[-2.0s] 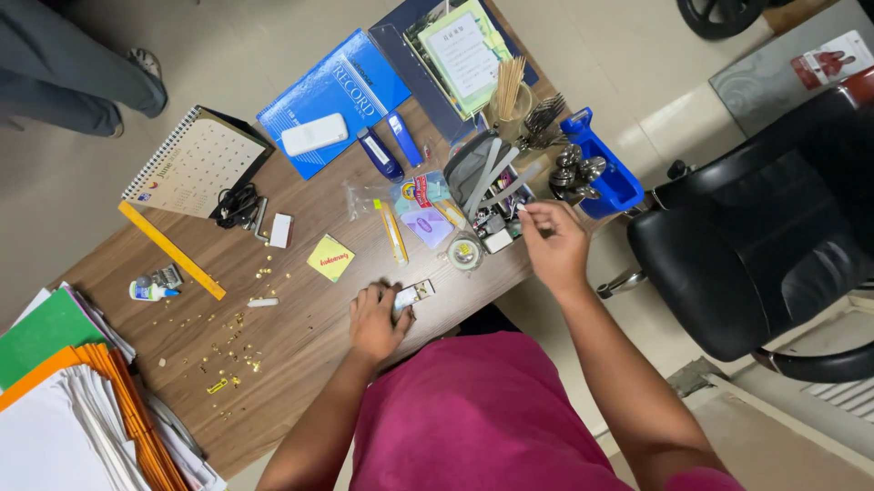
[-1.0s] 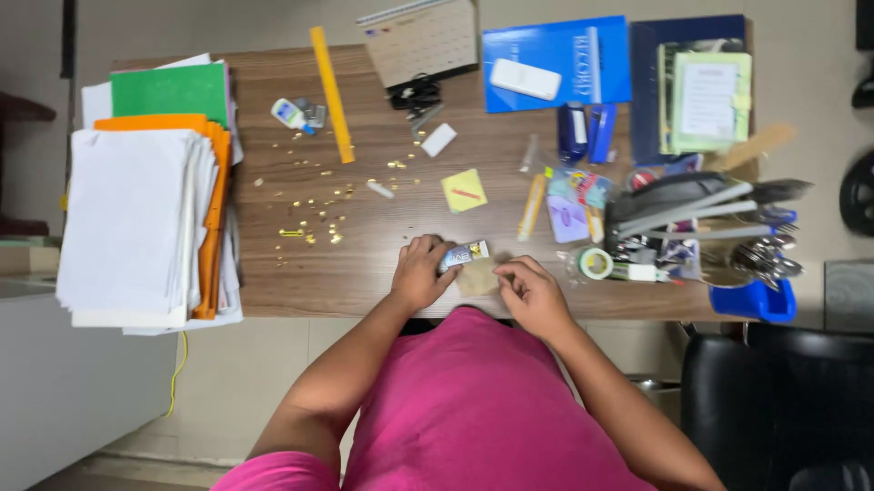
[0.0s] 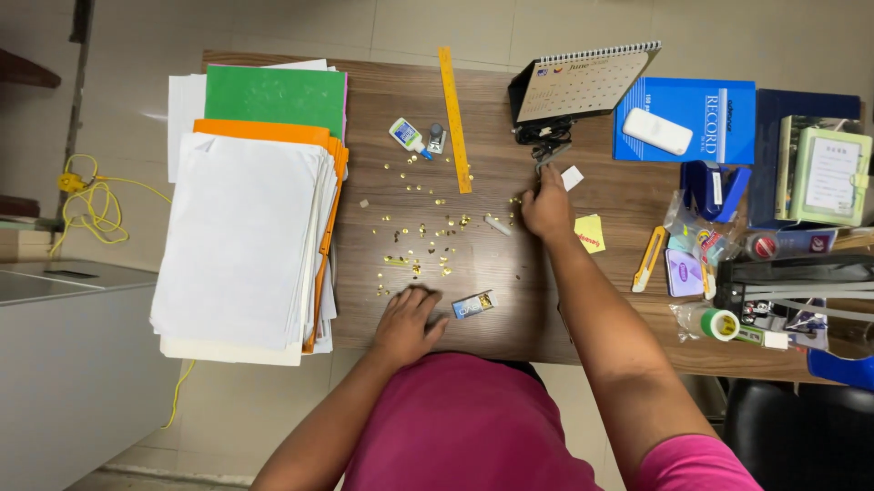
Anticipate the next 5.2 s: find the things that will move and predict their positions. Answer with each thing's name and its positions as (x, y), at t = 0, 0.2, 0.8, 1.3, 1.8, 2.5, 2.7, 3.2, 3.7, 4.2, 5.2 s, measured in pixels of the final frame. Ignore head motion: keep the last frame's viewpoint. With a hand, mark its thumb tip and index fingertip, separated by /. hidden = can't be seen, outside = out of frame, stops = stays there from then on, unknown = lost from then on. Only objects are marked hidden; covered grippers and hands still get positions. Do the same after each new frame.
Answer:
small blue thumbtack box: (472, 306) (472, 306) (472, 306) (472, 306) (472, 306) (472, 306) (467, 312) (451, 290) (453, 291) (461, 339) (454, 340)
metal hex key: (552, 155) (535, 169) (486, 211) (512, 217) (534, 190) (546, 282) (555, 289) (546, 286) (522, 281) (548, 284) (548, 284)
small translucent white tube: (498, 225) (498, 225) (498, 225) (498, 225) (498, 225) (498, 225) (498, 225) (498, 225) (498, 225) (498, 225) (428, 286)
left hand: (444, 322)/(439, 294) (443, 321)/(437, 293) (464, 345)/(452, 323) (472, 351)/(462, 341) (440, 335)/(434, 335) (461, 362)/(466, 356) (488, 367)/(503, 359) (458, 336)/(468, 322) (451, 314)/(450, 289) (459, 361)/(454, 337) (422, 323)/(425, 317)
right hand: (530, 192)/(544, 165) (517, 207)/(528, 174) (506, 226)/(497, 207) (519, 225)/(524, 220) (536, 196)/(543, 196) (546, 292)/(555, 292) (553, 299)/(562, 299) (548, 298)/(556, 296) (521, 291)/(524, 280) (511, 294)/(508, 290) (494, 338)/(493, 326)

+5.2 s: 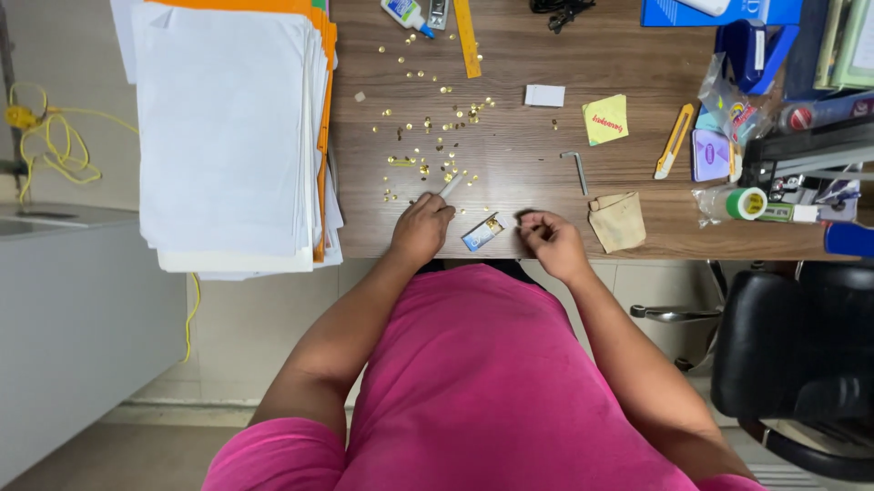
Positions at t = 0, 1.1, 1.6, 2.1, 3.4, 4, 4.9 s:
small translucent white tube: (452, 184) hidden (458, 214) stops
left hand: (449, 217)/(452, 212) (483, 213)/(483, 210) (452, 215)/(450, 210) (392, 208)/(384, 196) (493, 223)/(492, 222) (409, 210)/(394, 191) (399, 212)/(405, 204)
right hand: (523, 230)/(522, 219) (538, 223)/(542, 196) (536, 218)/(531, 202) (526, 207)/(531, 207) (553, 122)/(547, 118) (548, 135)/(546, 132) (525, 245)/(522, 237)

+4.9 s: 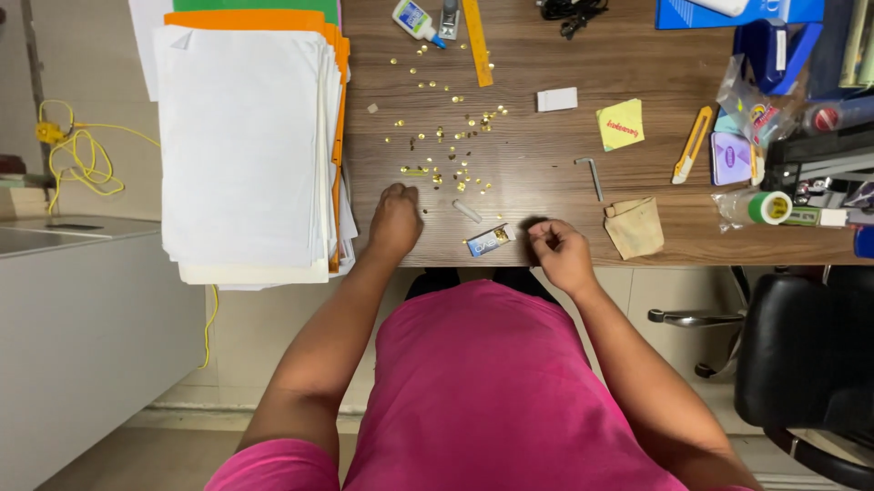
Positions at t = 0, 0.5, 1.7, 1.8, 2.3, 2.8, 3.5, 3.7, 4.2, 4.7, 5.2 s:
small blue thumbtack box: (488, 240) (488, 240) (423, 245) (421, 248) (433, 229) (441, 225) (437, 218) (435, 217) (432, 221) (442, 227) (437, 230)
left hand: (408, 209)/(414, 200) (470, 224)/(476, 221) (423, 255)/(413, 238) (419, 259)/(412, 239) (429, 248)/(423, 228) (437, 240)/(427, 207) (435, 233)/(426, 210) (432, 233)/(425, 209) (432, 235)/(423, 212) (438, 243)/(430, 220) (437, 245)/(427, 223)
right hand: (536, 241)/(533, 233) (554, 237)/(550, 233) (470, 256)/(460, 247) (475, 253)/(460, 250) (461, 219)/(456, 217) (482, 130)/(491, 95) (500, 161)/(495, 155) (493, 196)/(487, 188) (470, 223)/(461, 218) (500, 205)/(499, 183) (459, 178)/(460, 149)

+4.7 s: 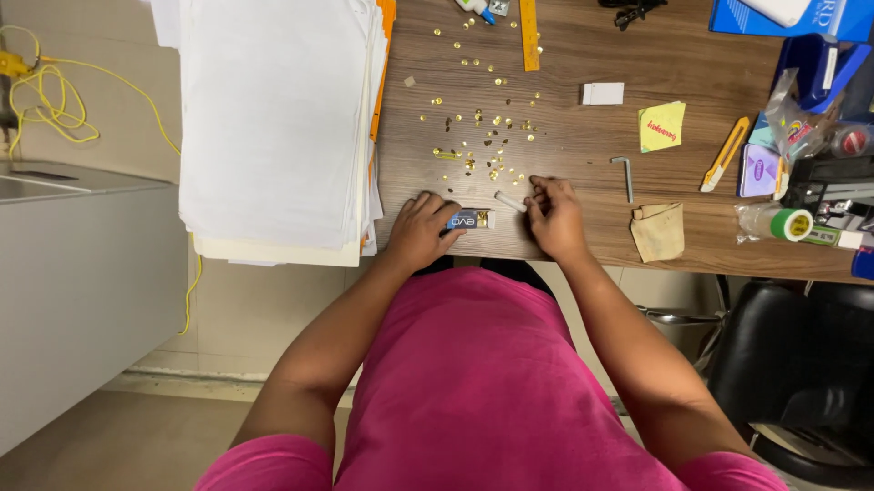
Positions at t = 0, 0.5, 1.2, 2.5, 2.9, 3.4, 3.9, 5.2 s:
small blue thumbtack box: (468, 218) (463, 219) (462, 216) (466, 224) (466, 224) (462, 208) (462, 203) (460, 192)
left hand: (462, 234)/(457, 209) (461, 235)/(453, 211) (457, 232)/(450, 210) (460, 240)/(453, 218) (461, 243)/(453, 223) (462, 226)/(449, 196) (458, 191)/(451, 175) (455, 120)/(462, 114)
right hand: (529, 203)/(532, 181) (494, 170)/(499, 140) (517, 161)/(513, 162) (533, 238)/(546, 220) (518, 182)/(521, 179) (493, 177)/(497, 138) (509, 153)/(500, 149) (515, 197)/(514, 190)

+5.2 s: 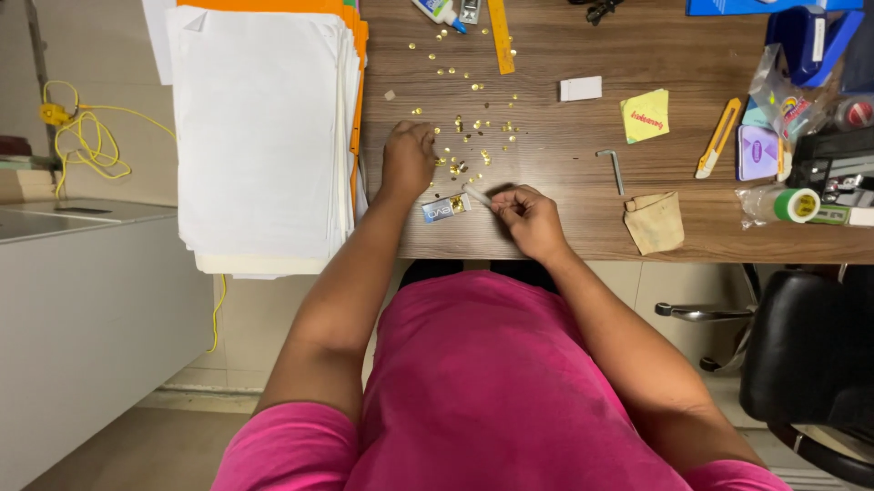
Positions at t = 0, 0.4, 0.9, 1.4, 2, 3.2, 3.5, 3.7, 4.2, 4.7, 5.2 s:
orange ruler: (500, 25) (500, 25) (500, 25) (500, 25) (500, 25) outside (502, 5) (507, 10) (502, 23) (546, 42) (504, 78)
bunch of gold thumbtacks: (467, 135) (467, 135) (467, 135) (467, 135) (467, 135) (483, 120) (473, 135) (473, 135) (472, 131) stops
left hand: (428, 140)/(434, 133) (409, 179)/(409, 172) (415, 187)/(415, 180) (451, 198)/(456, 190) (415, 165)/(413, 135) (473, 102)/(462, 77) (458, 58)/(439, 19) (460, 63)/(450, 27) (467, 84)/(462, 65) (478, 57)/(469, 17) (474, 52)/(473, 31)
right hand: (496, 206)/(494, 200) (460, 213)/(457, 207) (466, 207)/(461, 203) (519, 211)/(515, 204) (503, 126)/(518, 86) (523, 52)/(514, 8) (530, 109)/(524, 69) (530, 119)/(529, 80) (503, 62)/(520, 53) (540, 86)/(548, 73) (529, 134)/(529, 117)

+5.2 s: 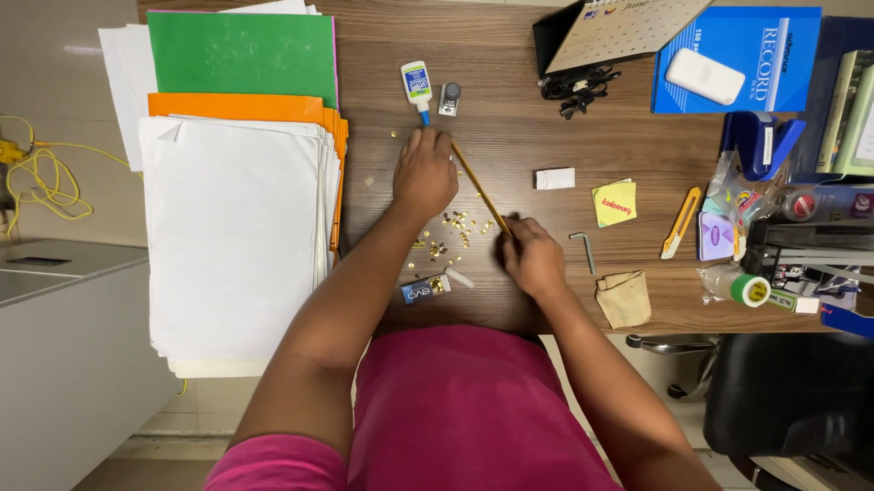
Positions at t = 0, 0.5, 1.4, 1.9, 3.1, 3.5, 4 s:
orange ruler: (481, 190) (499, 187) (484, 199) (428, 251) (487, 221) (511, 205) (509, 230)
bunch of gold thumbtacks: (452, 232) (452, 232) (452, 232) (426, 255) (438, 282) (428, 274) (410, 280)
left hand: (450, 163)/(449, 143) (449, 184)/(441, 157) (374, 204)/(381, 180) (367, 241)/(353, 212) (415, 272)/(406, 237) (385, 260)/(383, 232) (385, 305)/(382, 287)
right hand: (507, 241)/(506, 224) (522, 238)/(521, 218) (521, 244)/(516, 225) (481, 269)/(468, 253) (520, 263)/(516, 249) (525, 244)/(530, 224) (430, 288)/(408, 272)

